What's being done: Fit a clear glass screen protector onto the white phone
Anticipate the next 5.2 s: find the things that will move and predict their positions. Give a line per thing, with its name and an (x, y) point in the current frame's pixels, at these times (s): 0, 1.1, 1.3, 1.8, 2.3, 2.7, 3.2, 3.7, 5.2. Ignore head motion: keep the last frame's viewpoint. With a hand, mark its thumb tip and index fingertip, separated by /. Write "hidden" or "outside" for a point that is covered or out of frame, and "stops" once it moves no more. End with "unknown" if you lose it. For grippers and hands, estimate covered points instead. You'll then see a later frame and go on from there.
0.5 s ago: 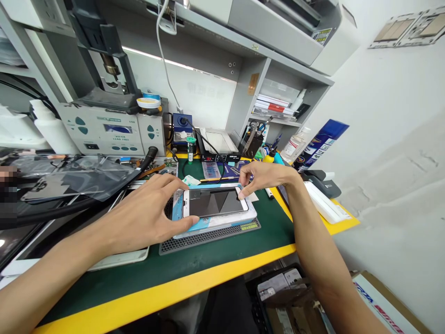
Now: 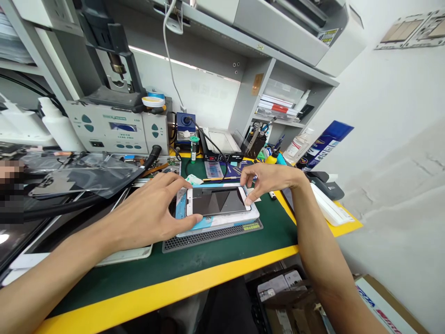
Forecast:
left hand: (202, 216)/(190, 189) (203, 216)/(191, 190) (203, 217)/(192, 191) (201, 216)/(193, 192) (190, 219)/(192, 188) (190, 220)/(192, 189) (189, 219)/(192, 187) (192, 224)/(191, 192) (201, 221)/(193, 193)
right hand: (248, 205)/(244, 187) (237, 213)/(234, 188) (233, 214)/(230, 188) (214, 215)/(217, 190) (206, 216)/(213, 191) (195, 215)/(205, 191) (186, 214)/(204, 191) (191, 216)/(204, 194) (223, 214)/(217, 189)

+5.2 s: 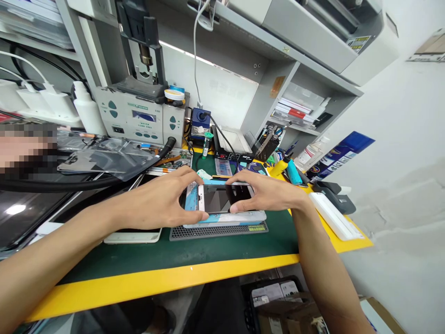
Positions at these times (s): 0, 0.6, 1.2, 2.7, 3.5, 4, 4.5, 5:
right hand: (232, 212)/(226, 186) (245, 210)/(234, 185) (253, 209)/(244, 187) (243, 189)/(249, 189) (214, 184)/(232, 185) (201, 185)/(217, 170) (200, 191)/(214, 172) (200, 207)/(209, 179)

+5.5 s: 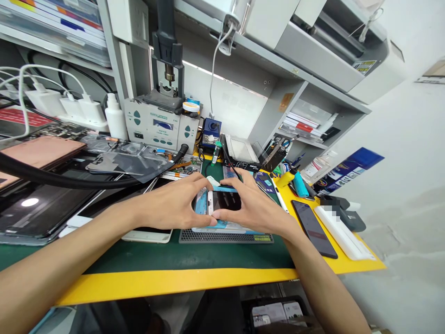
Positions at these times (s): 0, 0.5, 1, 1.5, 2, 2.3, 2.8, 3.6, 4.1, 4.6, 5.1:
right hand: (215, 215)/(220, 185) (233, 218)/(231, 186) (249, 218)/(249, 197) (258, 219)/(253, 196) (254, 204)/(254, 197) (250, 199)/(253, 198) (242, 196)/(254, 198) (225, 192)/(237, 192) (213, 191)/(227, 188) (210, 194)/(224, 189) (210, 210)/(220, 194)

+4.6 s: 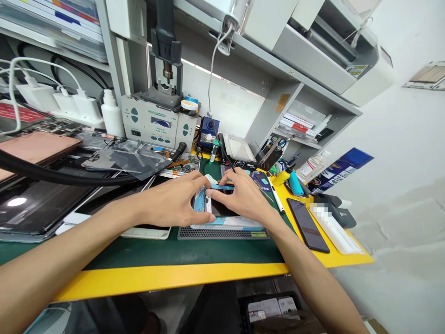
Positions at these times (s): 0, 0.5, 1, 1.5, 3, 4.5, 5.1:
right hand: (209, 191)/(222, 187) (208, 207)/(219, 192) (211, 211)/(216, 190) (229, 214)/(231, 193) (245, 200)/(242, 194) (228, 189)/(237, 193) (217, 190)/(232, 192)

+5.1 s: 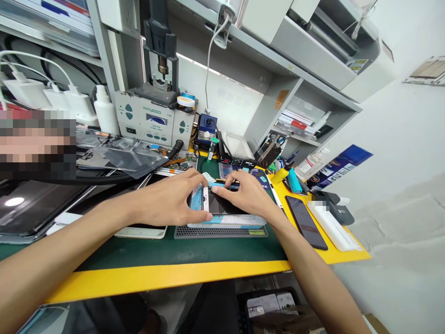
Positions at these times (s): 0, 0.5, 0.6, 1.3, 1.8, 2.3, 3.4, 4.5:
right hand: (215, 188)/(229, 190) (211, 188)/(226, 189) (210, 188)/(225, 188) (209, 190)/(224, 189) (209, 192)/(223, 189) (210, 195)/(223, 189) stops

